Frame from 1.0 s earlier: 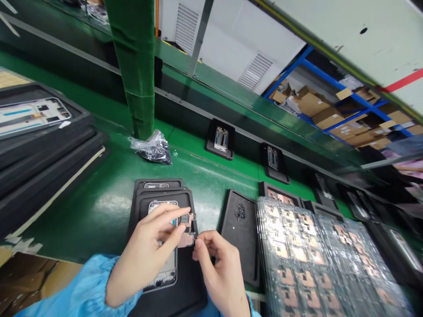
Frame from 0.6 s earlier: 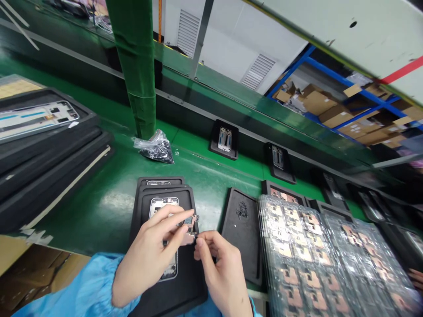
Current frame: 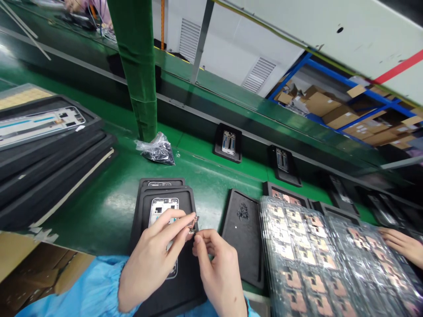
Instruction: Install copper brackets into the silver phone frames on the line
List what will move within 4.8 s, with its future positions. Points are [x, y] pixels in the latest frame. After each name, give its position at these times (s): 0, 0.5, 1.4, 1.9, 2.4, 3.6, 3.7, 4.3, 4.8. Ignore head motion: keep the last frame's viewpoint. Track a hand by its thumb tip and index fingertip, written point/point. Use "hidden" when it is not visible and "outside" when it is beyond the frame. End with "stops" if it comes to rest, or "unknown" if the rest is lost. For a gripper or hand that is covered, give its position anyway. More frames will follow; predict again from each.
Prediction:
copper bracket: [191, 228] [184, 239] [177, 232] [213, 203] [186, 193] [165, 204] [168, 204] [169, 209] [182, 194]
black foam tray: [169, 253] [169, 253] [169, 253] [169, 253] [169, 253] [169, 253] [169, 253] [164, 243] [172, 230]
silver phone frame: [163, 238] [163, 238] [163, 238] [163, 238] [163, 238] [163, 238] [163, 238] [160, 243] [167, 230]
small black part: [195, 233] [192, 245] hidden hidden hidden hidden hidden hidden hidden
left hand: [187, 228]/[198, 215] [184, 231]/[195, 222] [166, 221]/[162, 223] [160, 229]/[166, 208] [154, 244]/[175, 232] [152, 259]/[172, 251] [147, 258]/[170, 249] [140, 242]/[140, 222] [155, 219]/[147, 199]
right hand: [198, 234]/[193, 244] [192, 242]/[194, 255] [178, 250]/[194, 224] [220, 203]/[211, 196] [186, 199]/[183, 190] [167, 215]/[156, 203] [167, 216]/[157, 203] [198, 232]/[196, 216] [211, 228]/[208, 212]

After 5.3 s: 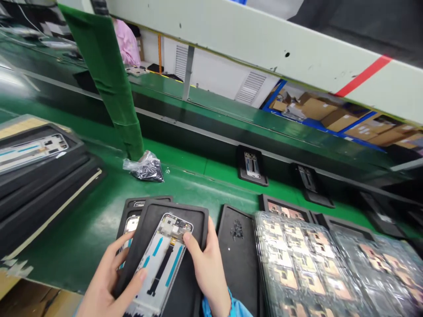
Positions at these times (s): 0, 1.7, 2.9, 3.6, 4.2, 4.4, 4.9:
copper bracket: hidden [331, 253] hidden [172, 239] hidden hidden hidden
black foam tray: [164, 262] [207, 161] stops
silver phone frame: [159, 267] [205, 155] stops
right hand: [188, 230]/[199, 207] [321, 263]/[326, 259] [240, 248]/[235, 251] [235, 240]/[232, 243] unknown

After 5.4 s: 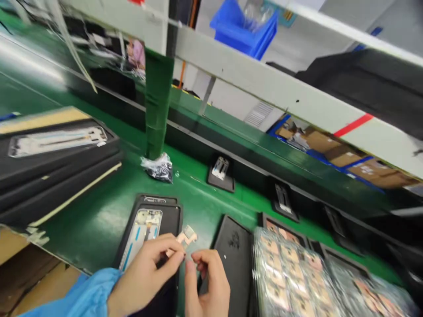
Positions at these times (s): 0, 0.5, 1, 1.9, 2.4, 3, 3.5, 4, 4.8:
copper bracket: [184, 239] [183, 243] [182, 243] [184, 234] [175, 236] [164, 240] [164, 240] [165, 245] [168, 243]
small black part: hidden [184, 258] [179, 260] hidden hidden [168, 255] [168, 253] [166, 262] [168, 259]
left hand: [185, 251]/[186, 265] [181, 255]/[183, 270] [175, 255]/[170, 259] [183, 245]/[169, 242] unknown

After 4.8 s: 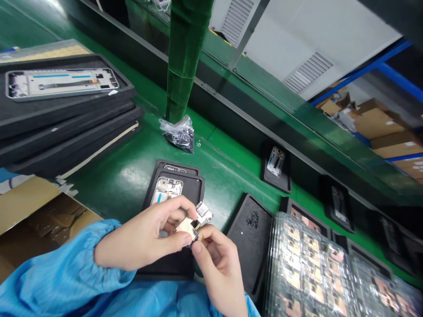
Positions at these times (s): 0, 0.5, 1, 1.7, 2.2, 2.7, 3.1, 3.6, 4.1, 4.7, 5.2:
copper bracket: [195, 223] [195, 229] [195, 233] [199, 234] [199, 236] [190, 227] [171, 207] [196, 186] [205, 200] [247, 229] [235, 227]
black foam tray: [173, 225] [173, 225] [173, 225] [173, 225] [173, 225] [173, 225] [173, 225] [173, 225] [167, 223] [185, 210] [243, 139]
silver phone frame: [164, 210] [164, 210] [164, 210] [164, 210] [164, 210] [164, 210] [164, 210] [164, 210] [157, 211] [185, 196] [245, 131]
small black part: [194, 240] [195, 245] [194, 252] [197, 253] [198, 255] [191, 239] hidden hidden hidden hidden hidden
left hand: [193, 236]/[195, 223] [193, 240]/[196, 229] [193, 245]/[194, 233] [194, 250]/[195, 237] [196, 248]/[199, 235] [171, 235]/[185, 235] [166, 211]/[166, 218] [167, 205]/[174, 188] [155, 190]/[154, 173] [195, 168]/[193, 160] [275, 120]/[271, 112]
right hand: [194, 240]/[193, 251] [199, 245]/[192, 255] [195, 254]/[192, 261] [199, 258]/[192, 263] [201, 259]/[192, 264] [193, 239]/[191, 253] [179, 219]/[171, 214] [194, 196]/[199, 184] [203, 209]/[210, 198] [243, 237]/[249, 227] unknown

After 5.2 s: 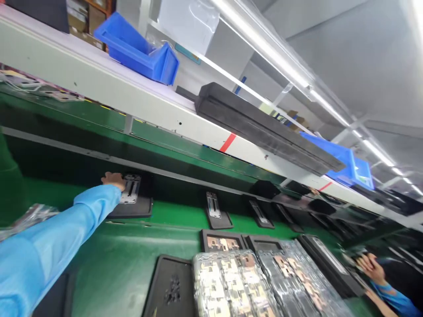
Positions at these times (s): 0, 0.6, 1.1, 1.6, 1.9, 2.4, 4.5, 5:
black foam tray: [132, 195] [173, 210] stops
silver phone frame: [130, 188] [150, 188] stops
black foam tray: [56, 298] [56, 298] [56, 298] [56, 298] [56, 298] [56, 298] hidden [105, 204]
silver phone frame: outside outside outside outside outside outside hidden [104, 197]
left hand: [150, 171]/[148, 165] outside outside outside outside outside unknown

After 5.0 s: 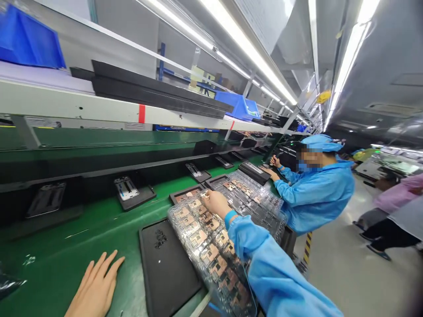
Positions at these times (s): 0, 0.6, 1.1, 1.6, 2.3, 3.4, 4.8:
copper bracket: hidden [200, 200] [204, 195] [126, 296] [112, 288] [115, 290] [116, 291]
left hand: [111, 270]/[121, 257] [124, 286]/[139, 274] [116, 275]/[129, 271] [126, 296]/[135, 292] [113, 276]/[119, 272] [114, 281]/[125, 272] [114, 285]/[125, 276]
right hand: [204, 201]/[208, 197] [200, 198]/[203, 195] [201, 191]/[204, 193] [142, 273]/[141, 281] [146, 252]/[146, 260] [123, 278]/[126, 286] [128, 275]/[128, 287]

